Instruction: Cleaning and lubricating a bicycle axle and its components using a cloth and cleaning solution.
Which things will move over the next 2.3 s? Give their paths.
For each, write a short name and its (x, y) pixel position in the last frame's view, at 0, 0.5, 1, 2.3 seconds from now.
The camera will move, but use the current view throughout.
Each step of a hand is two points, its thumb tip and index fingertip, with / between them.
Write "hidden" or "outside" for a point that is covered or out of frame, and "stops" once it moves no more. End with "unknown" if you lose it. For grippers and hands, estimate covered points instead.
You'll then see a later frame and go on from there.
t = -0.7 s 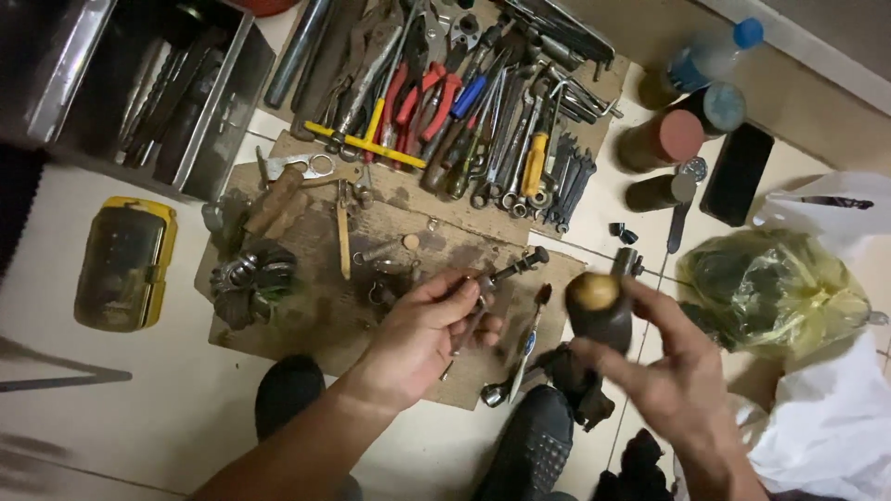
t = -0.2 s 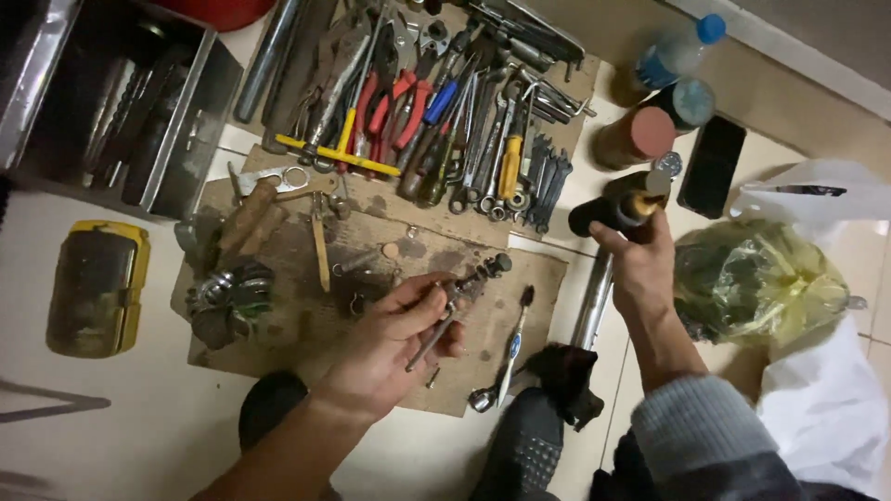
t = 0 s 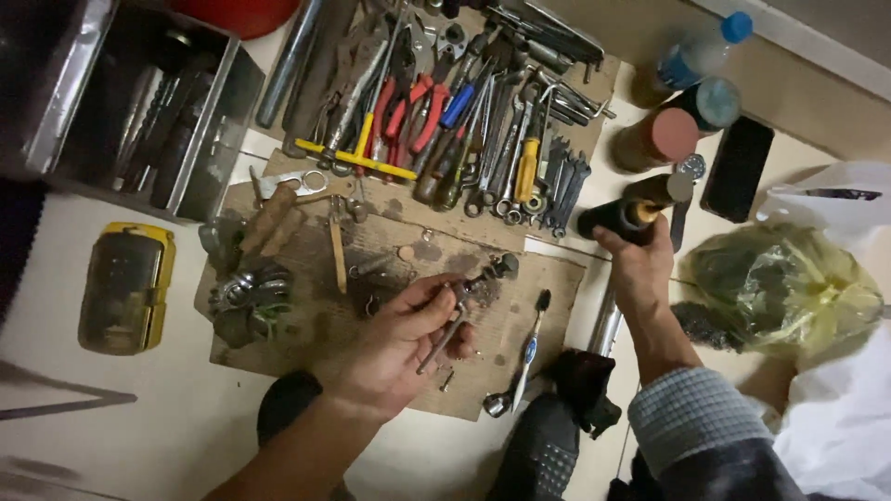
metal bicycle axle with lever: (466, 296) (477, 292) outside hidden
black cloth: (585, 387) (577, 393) hidden outside
left hand: (447, 299)/(467, 283) (461, 295)/(481, 281) outside unknown
right hand: (597, 232)/(631, 209) (574, 394)/(592, 376) outside/(886, 471) outside

